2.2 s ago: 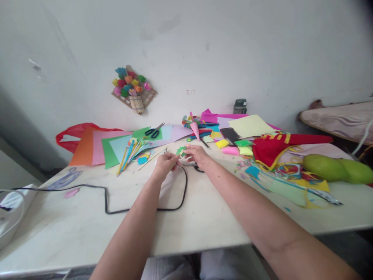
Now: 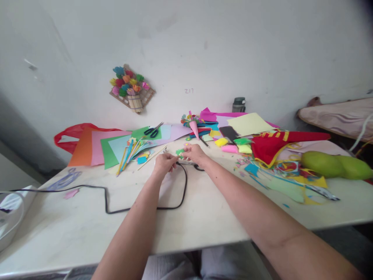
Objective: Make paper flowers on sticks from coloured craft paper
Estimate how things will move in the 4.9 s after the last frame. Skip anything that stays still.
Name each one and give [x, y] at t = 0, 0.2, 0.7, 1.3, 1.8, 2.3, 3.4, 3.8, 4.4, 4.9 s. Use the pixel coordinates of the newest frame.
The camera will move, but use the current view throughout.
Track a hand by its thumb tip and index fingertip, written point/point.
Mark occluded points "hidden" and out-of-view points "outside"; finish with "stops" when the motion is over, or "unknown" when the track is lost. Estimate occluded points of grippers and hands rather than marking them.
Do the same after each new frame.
right hand: [180, 155]/[181, 155] [180, 155]/[180, 155] [181, 154]/[179, 153] [183, 153]/[179, 151] [182, 154]/[179, 152] [183, 153]/[180, 153] [181, 154]/[179, 152] [182, 152]/[182, 150] [188, 150]/[186, 149] [187, 151]/[186, 150]

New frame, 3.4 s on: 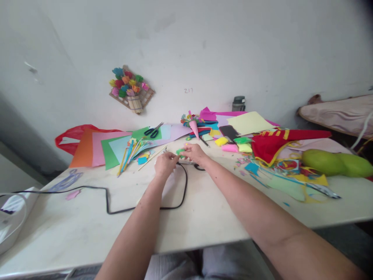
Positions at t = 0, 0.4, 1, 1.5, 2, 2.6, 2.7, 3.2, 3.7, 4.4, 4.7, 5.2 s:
green paper flower: [181, 152] [182, 152] [186, 150] [185, 150] [187, 148] [187, 148] [187, 148] [185, 142] [182, 140] [177, 139] [176, 140] [182, 144]
pale yellow paper stick: [165, 166] [165, 165] [163, 166] [164, 166] [164, 166] [165, 165] [165, 165] [175, 160] [171, 171] stops
right hand: [180, 154]/[179, 152] [182, 152]/[182, 150] [188, 150]/[186, 149] [187, 150]/[186, 150] [185, 150]/[185, 153] [187, 150]/[186, 152] [186, 149]/[186, 153] [194, 136]/[187, 145] [181, 147]/[181, 148] [187, 143]/[187, 146] [187, 144]/[187, 147] [180, 148]/[182, 151]

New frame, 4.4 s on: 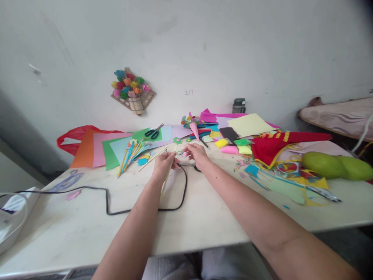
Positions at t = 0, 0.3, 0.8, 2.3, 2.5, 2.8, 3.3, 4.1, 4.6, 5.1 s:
green paper flower: [177, 141] [175, 142] [182, 145] [189, 139] [191, 138] [199, 135] [203, 135] [161, 125] [150, 146] [152, 147]
pale yellow paper stick: [168, 170] [168, 170] [171, 170] [176, 162] [178, 160] [183, 154] [184, 154] [154, 151] [148, 164] [148, 162]
left hand: [178, 152]/[176, 157] [177, 153]/[176, 157] [183, 154]/[181, 157] [182, 155]/[179, 162] [182, 154]/[178, 164] [175, 151]/[172, 162] [163, 150]/[163, 156] [156, 153]/[157, 155] [148, 159]/[147, 160] [147, 161]/[147, 161]
right hand: [187, 145]/[187, 148] [187, 146]/[187, 149] [180, 150]/[182, 152] [182, 146]/[184, 151] [183, 145]/[186, 150] [191, 141]/[193, 146] [193, 139]/[194, 145] [187, 144]/[187, 147] [187, 146]/[188, 151] [188, 146]/[188, 151]

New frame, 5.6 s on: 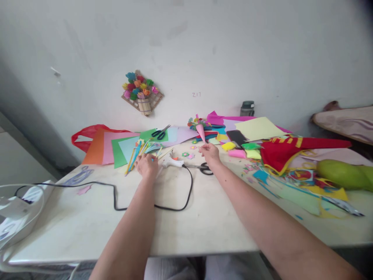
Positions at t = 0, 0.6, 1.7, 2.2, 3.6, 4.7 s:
pale yellow paper stick: [164, 155] [161, 156] hidden [186, 163] [177, 172] [177, 171]
right hand: [198, 147]/[201, 148] [196, 147]/[198, 152] [199, 145]/[200, 149] [201, 140]/[201, 145] [188, 152]/[193, 155] [186, 154]/[188, 157]

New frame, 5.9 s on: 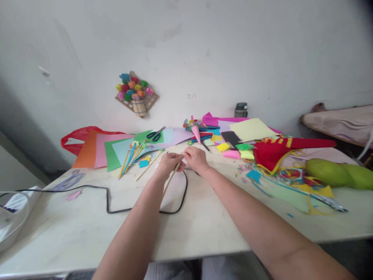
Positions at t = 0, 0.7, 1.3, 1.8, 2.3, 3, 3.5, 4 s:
pale yellow paper stick: [171, 178] [160, 174] [152, 179] [149, 171] [160, 180] stops
white hot glue gun: hidden [172, 164] [168, 163] [180, 151] [190, 144] [191, 149] stops
left hand: [187, 157]/[183, 161] [173, 154]/[170, 157] [167, 152]/[165, 155] [153, 149]/[153, 152] [171, 157]/[170, 160] [172, 159]/[170, 162] stops
right hand: [184, 153]/[183, 157] [192, 157]/[188, 156] [171, 166]/[169, 163] [184, 158]/[179, 148] [187, 155]/[187, 151] [189, 153]/[191, 158] [188, 154]/[193, 162] [187, 156]/[194, 163]

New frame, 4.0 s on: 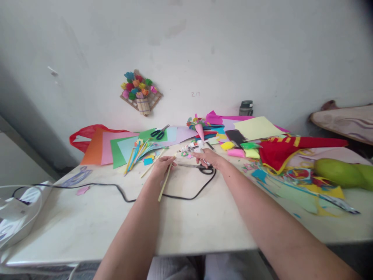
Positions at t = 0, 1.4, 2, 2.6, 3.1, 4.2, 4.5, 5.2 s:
pale yellow paper stick: [165, 179] [165, 179] [158, 171] [154, 165] [163, 170] [166, 171] [168, 173] [179, 167]
white hot glue gun: [195, 148] [195, 148] [191, 148] [169, 157] [171, 160] [171, 160] hidden hidden
left hand: [176, 157]/[175, 160] [176, 157]/[174, 160] [162, 150]/[162, 152] [157, 146]/[158, 147] [168, 149]/[169, 151] [175, 151]/[175, 154] [180, 154]/[178, 153] [186, 157]/[184, 158]
right hand: [191, 154]/[198, 161] [190, 155]/[199, 160] [187, 154]/[189, 154] [171, 160]/[171, 158] [187, 146]/[188, 147] [189, 143]/[189, 144] [192, 148]/[192, 148] [192, 149]/[192, 149]

